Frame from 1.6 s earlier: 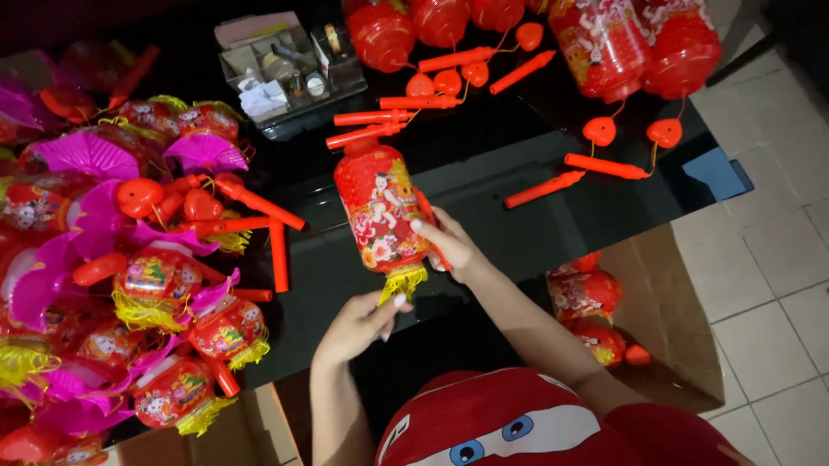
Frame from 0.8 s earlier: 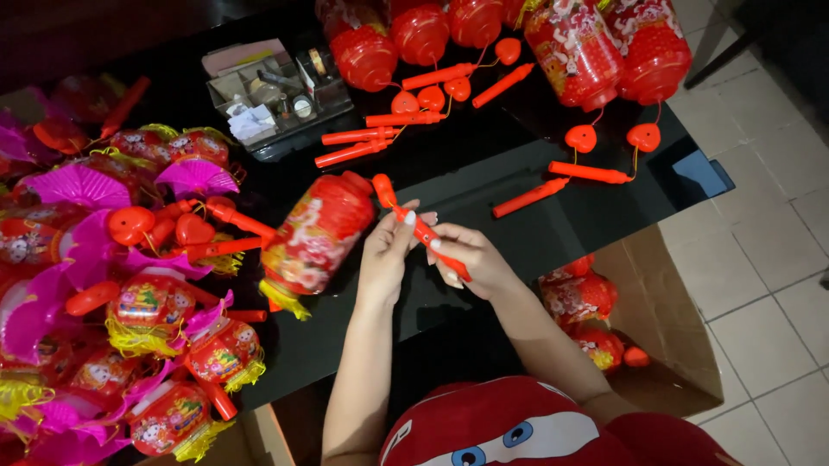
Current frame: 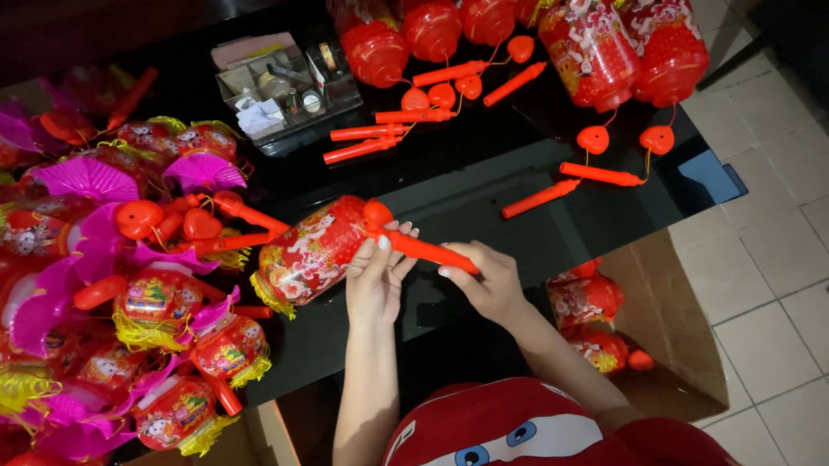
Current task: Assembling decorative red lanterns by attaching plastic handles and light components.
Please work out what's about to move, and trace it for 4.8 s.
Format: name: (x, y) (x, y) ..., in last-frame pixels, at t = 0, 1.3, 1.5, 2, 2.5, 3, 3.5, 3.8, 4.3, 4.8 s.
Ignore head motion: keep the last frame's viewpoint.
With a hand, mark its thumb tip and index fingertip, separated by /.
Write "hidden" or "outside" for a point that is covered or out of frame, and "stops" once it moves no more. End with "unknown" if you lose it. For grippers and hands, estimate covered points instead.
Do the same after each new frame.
red cylindrical lantern with yellow tassel: (312, 251) (307, 261) (307, 261) (307, 261) (307, 261) (307, 261) (307, 261) (307, 261) (316, 275) (322, 277)
red plastic handle tube: (435, 254) (430, 249) (429, 249) (431, 250) (431, 253) (436, 253) (426, 261) (418, 290) (416, 315) (425, 281)
blue and white battery: hidden hidden hidden hidden hidden hidden hidden (379, 250) (386, 253) (403, 245)
left hand: (385, 240)/(392, 222) (375, 245)/(380, 222) (369, 243)/(375, 221) (369, 244)/(376, 221) (374, 245)/(380, 221) (374, 246)/(380, 224) (360, 239)/(375, 223) (361, 238)/(380, 228) (368, 232)/(387, 224) (390, 229)/(410, 226)
right hand: (440, 266)/(440, 248) (456, 252)/(453, 260) (446, 258)/(452, 243) (440, 262)/(444, 243) (439, 262)/(441, 249) (449, 259)/(450, 269) (434, 275)/(437, 259) (433, 302)/(424, 297) (424, 328)/(411, 329) (418, 290)/(421, 269)

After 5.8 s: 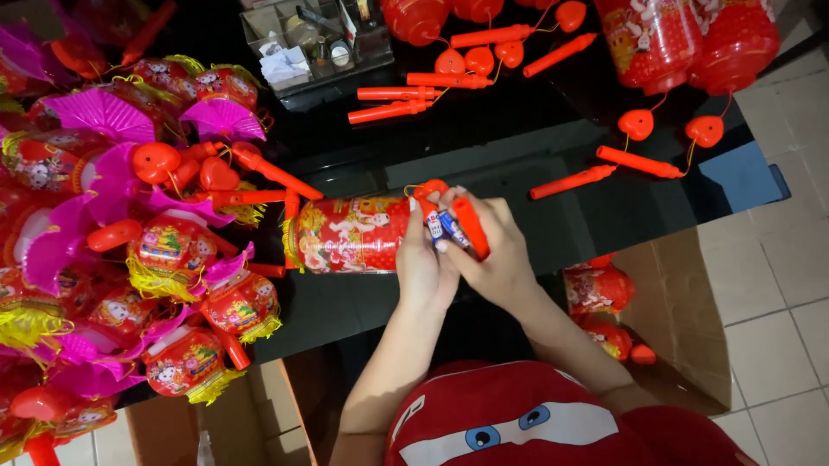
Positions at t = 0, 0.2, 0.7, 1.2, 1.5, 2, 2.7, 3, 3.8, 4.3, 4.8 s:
red plastic handle tube: (471, 228) (461, 234) (462, 232) (482, 221) (490, 187) (476, 186) (504, 245) (487, 242) stops
blue and white battery: (453, 230) (447, 221) (453, 234) (459, 220) (474, 186) stops
left hand: (413, 200)/(439, 193) (412, 199)/(438, 186) (415, 201)/(442, 189) (419, 196)/(441, 186) (423, 205)/(441, 193) (439, 212)/(446, 198) (425, 203)/(436, 191) (430, 206)/(439, 191) (429, 211)/(435, 193) stops
right hand: (441, 246)/(458, 199) (437, 243)/(449, 203) (438, 246)/(445, 214) (451, 233)/(454, 199) (473, 197)/(481, 170) (464, 194)/(475, 167) (482, 259)/(497, 241) (476, 243)/(481, 240) (483, 250)/(483, 238) stops

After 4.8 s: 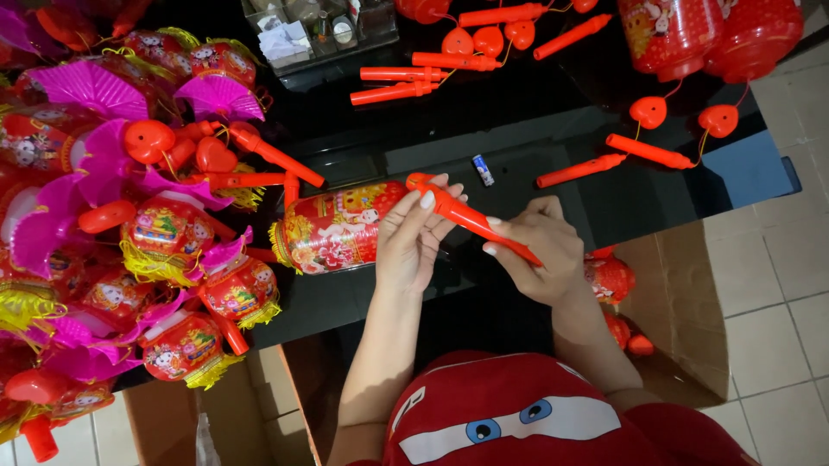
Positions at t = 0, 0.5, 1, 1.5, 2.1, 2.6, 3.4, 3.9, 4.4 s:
right hand: (490, 240)/(492, 221) (499, 236)/(499, 219) (486, 238)/(493, 216) (477, 239)/(492, 214) (477, 235)/(485, 215) (480, 232)/(487, 214) (484, 231)/(488, 214) (487, 224)/(493, 210) (485, 222)/(490, 210)

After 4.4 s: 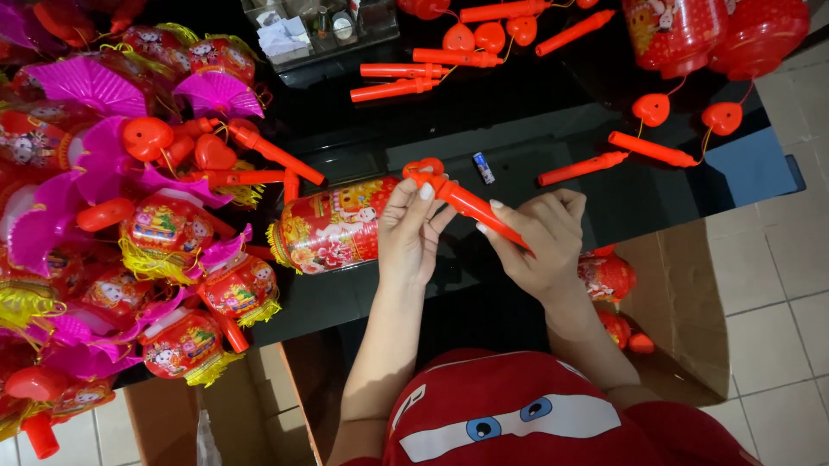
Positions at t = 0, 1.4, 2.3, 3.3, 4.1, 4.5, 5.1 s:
left hand: (428, 189)/(428, 172) (438, 192)/(435, 184) (445, 197)/(439, 173) (450, 199)/(442, 175) (446, 195)/(435, 173) (452, 199)/(441, 174) (453, 206)/(440, 178)
right hand: (486, 220)/(491, 208) (486, 230)/(496, 214) (483, 240)/(504, 210) (484, 235)/(501, 207) (476, 230)/(487, 206) (488, 220)/(492, 211) (478, 230)/(489, 214)

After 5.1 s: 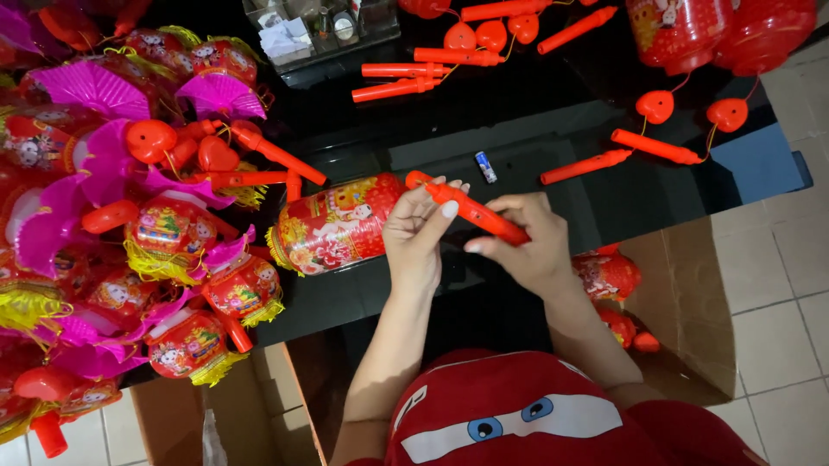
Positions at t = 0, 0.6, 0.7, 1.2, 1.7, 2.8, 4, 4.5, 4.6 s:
red cylindrical lantern with yellow tassel: (338, 225) (331, 224) (327, 225) (425, 228) (410, 210) (422, 198) (496, 141) (507, 134) (499, 137)
red plastic handle tube: (488, 219) (480, 226) (473, 229) (551, 213) (508, 164) (485, 185) (557, 150) (570, 154) (561, 160)
left hand: (454, 206)/(441, 178) (468, 228)/(445, 191) (458, 239)/(429, 202) (445, 306)/(377, 189) (406, 255)/(385, 190) (399, 219)/(393, 167) (430, 244)/(434, 235) (449, 243)/(447, 230) (431, 235)/(396, 176)
right hand: (480, 230)/(491, 213) (488, 230)/(479, 253) (489, 233)/(482, 253) (562, 234)/(520, 216) (524, 174)/(500, 176) (436, 260)/(447, 173) (481, 213)/(522, 132) (478, 209)/(536, 131) (474, 216)/(534, 138)

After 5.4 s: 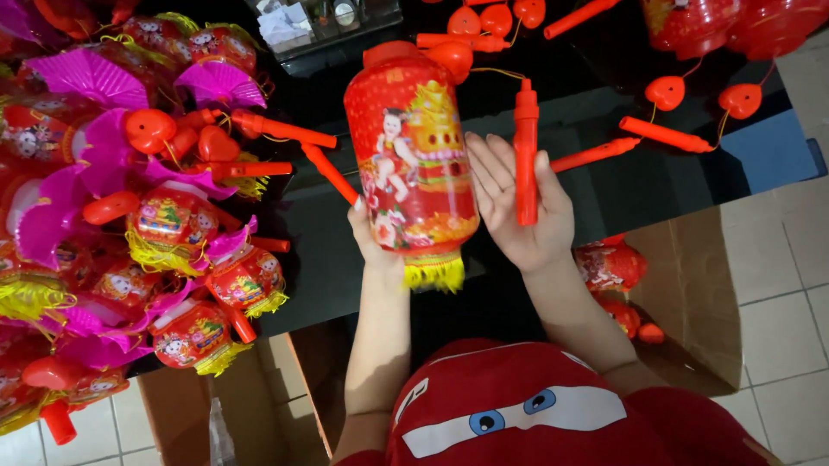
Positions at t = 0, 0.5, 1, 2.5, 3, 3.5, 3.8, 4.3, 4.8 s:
red cylindrical lantern with yellow tassel: (412, 153) (424, 150) (425, 158) (559, 154) outside (717, 141) (719, 187) stops
red plastic handle tube: (526, 162) (519, 163) (511, 185) (596, 160) (722, 200) (646, 174) (625, 194) hidden hidden
left hand: (361, 195)/(399, 165) (400, 197)/(416, 164) (459, 243)/(409, 161) (515, 243)/(493, 156) (625, 248)/(615, 182) (578, 279)/(590, 233) (581, 297)/(590, 250) (562, 256)/(576, 231) (436, 236)/(431, 212)
right hand: (541, 154)/(491, 136) (525, 162)/(490, 139) (493, 210)/(501, 166) (540, 257)/(563, 162) (675, 205)/(681, 186) (609, 158)/(616, 174) (598, 185)/(653, 205) (742, 29)/outside (684, 36)/outside

